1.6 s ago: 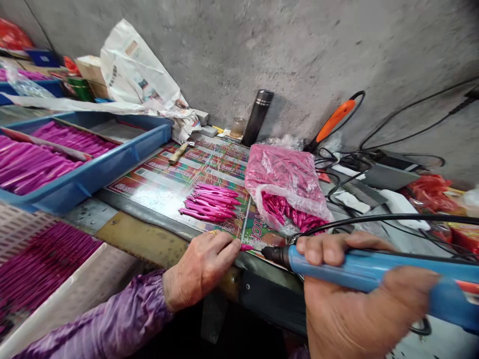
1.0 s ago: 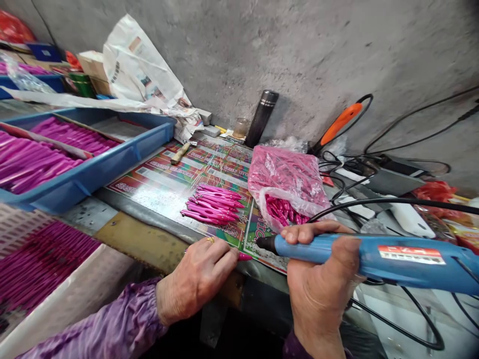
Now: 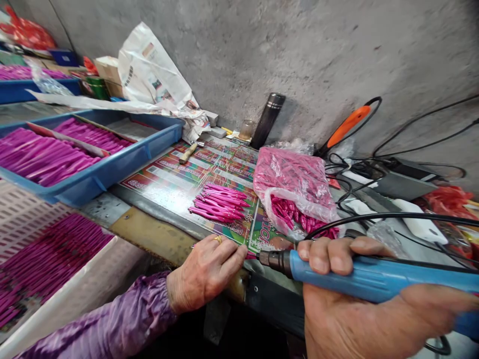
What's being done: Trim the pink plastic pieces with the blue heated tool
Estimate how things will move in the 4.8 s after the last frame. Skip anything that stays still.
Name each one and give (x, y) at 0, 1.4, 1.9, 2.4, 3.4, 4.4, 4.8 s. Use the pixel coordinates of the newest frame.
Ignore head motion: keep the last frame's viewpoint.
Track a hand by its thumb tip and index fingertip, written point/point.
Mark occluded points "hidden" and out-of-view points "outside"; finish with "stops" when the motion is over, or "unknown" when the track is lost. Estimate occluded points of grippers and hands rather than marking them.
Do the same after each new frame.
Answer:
blue heated tool: (382, 278) (392, 292) (392, 295) (395, 298) (398, 351) (310, 356) (299, 344)
pink plastic piece: (247, 255) (249, 256) (248, 256) (248, 256) (221, 279) (209, 316) (213, 307)
left hand: (240, 261)/(248, 252) (237, 264)/(248, 257) (241, 264)/(247, 260) (240, 262)/(246, 258) (230, 278)/(234, 284) (230, 296)/(224, 301) (232, 291)/(224, 302)
right hand: outside/(361, 260) outside/(372, 269) outside/(375, 271) outside/(375, 273) unknown

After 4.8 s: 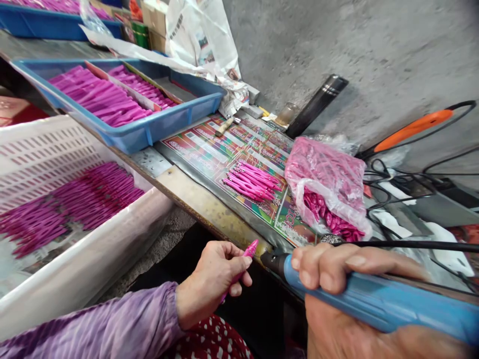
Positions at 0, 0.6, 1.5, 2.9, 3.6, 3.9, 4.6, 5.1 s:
blue heated tool: (378, 301) (368, 296) (353, 276) (392, 302) (470, 305) (472, 296) outside (445, 265)
pink plastic piece: (241, 265) (247, 255) (247, 254) (245, 259) (204, 165) (192, 166) stops
left hand: (257, 258)/(247, 264) (255, 259)/(247, 265) (250, 259)/(250, 264) (247, 262)/(248, 263) (206, 166)/(204, 171) (256, 178)/(256, 183) (267, 178)/(268, 182) (270, 194)/(269, 193)

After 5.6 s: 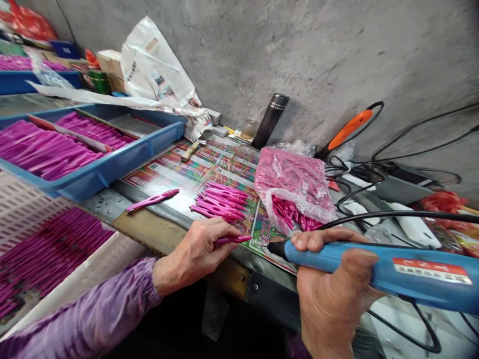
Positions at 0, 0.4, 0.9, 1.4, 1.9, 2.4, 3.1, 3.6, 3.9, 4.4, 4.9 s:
blue heated tool: (378, 266) (380, 280) (371, 284) (375, 286) (383, 289) (382, 292) (382, 293) (379, 293) stops
pink plastic piece: (228, 240) (248, 256) stops
left hand: (238, 240)/(242, 242) (245, 255)/(239, 264) (241, 258)/(237, 269) (241, 260)/(249, 255) (241, 264)/(249, 257) (239, 260)/(244, 258) (239, 257)/(246, 256) (237, 256)/(248, 254) (239, 258)/(246, 255) (238, 256)/(249, 252) (240, 259)/(245, 257)
right hand: (367, 250)/(331, 240) outside/(348, 261) outside/(348, 266) outside/(348, 265) unknown

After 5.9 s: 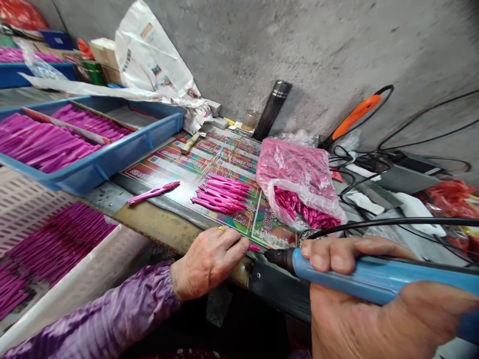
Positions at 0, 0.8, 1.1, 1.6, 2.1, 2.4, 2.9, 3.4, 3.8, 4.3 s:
blue heated tool: (382, 279) (387, 281) (387, 282) (378, 313) (330, 327) (317, 325) (301, 324) (300, 313) (269, 301) (278, 300)
pink plastic piece: (251, 247) (251, 248) (250, 245) (224, 264) (209, 283) (207, 298) (215, 289) (220, 281) stops
left hand: (241, 249)/(248, 246) (241, 249)/(249, 247) (242, 246)/(246, 249) (236, 263)/(238, 270) (228, 282)/(222, 286) (232, 285)/(225, 290) (233, 280)/(225, 289) (231, 280)/(228, 289) (232, 280)/(228, 290) (235, 277)/(228, 288)
right hand: outside/(356, 255) outside/(358, 259) outside/(364, 261) unknown

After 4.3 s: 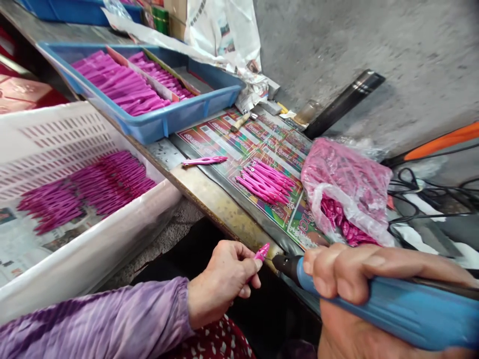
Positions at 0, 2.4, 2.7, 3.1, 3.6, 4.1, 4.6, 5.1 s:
blue heated tool: (385, 304) outside outside outside outside outside outside outside
pink plastic piece: (258, 257) (208, 164) stops
pink plastic piece: hidden hidden hidden hidden (276, 193) (289, 233) (290, 240) (293, 242)
left hand: (264, 261)/(258, 268) (267, 192)/(265, 194) (268, 193)/(266, 196) (273, 188)/(272, 191) (281, 197)/(283, 195) (287, 230)/(286, 236) (286, 238)/(274, 247) (284, 239)/(290, 241)
right hand: (461, 306)/(375, 272) outside/(432, 295) unknown

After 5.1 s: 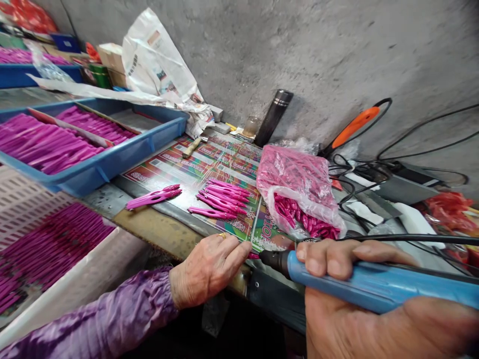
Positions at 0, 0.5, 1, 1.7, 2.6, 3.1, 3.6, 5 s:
blue heated tool: (378, 284) (391, 292) (394, 296) (395, 299) (395, 299) (395, 299) (401, 306) (324, 354)
pink plastic piece: (251, 256) (252, 257) (251, 257) (252, 257) (252, 256) (252, 256) (251, 255) (215, 306)
left hand: (242, 256)/(250, 255) (244, 258)/(251, 255) (244, 262)/(247, 259) (242, 255)/(251, 254) (242, 255)/(248, 255) (244, 258)/(249, 257) (241, 254)/(246, 257) (233, 291)/(224, 298)

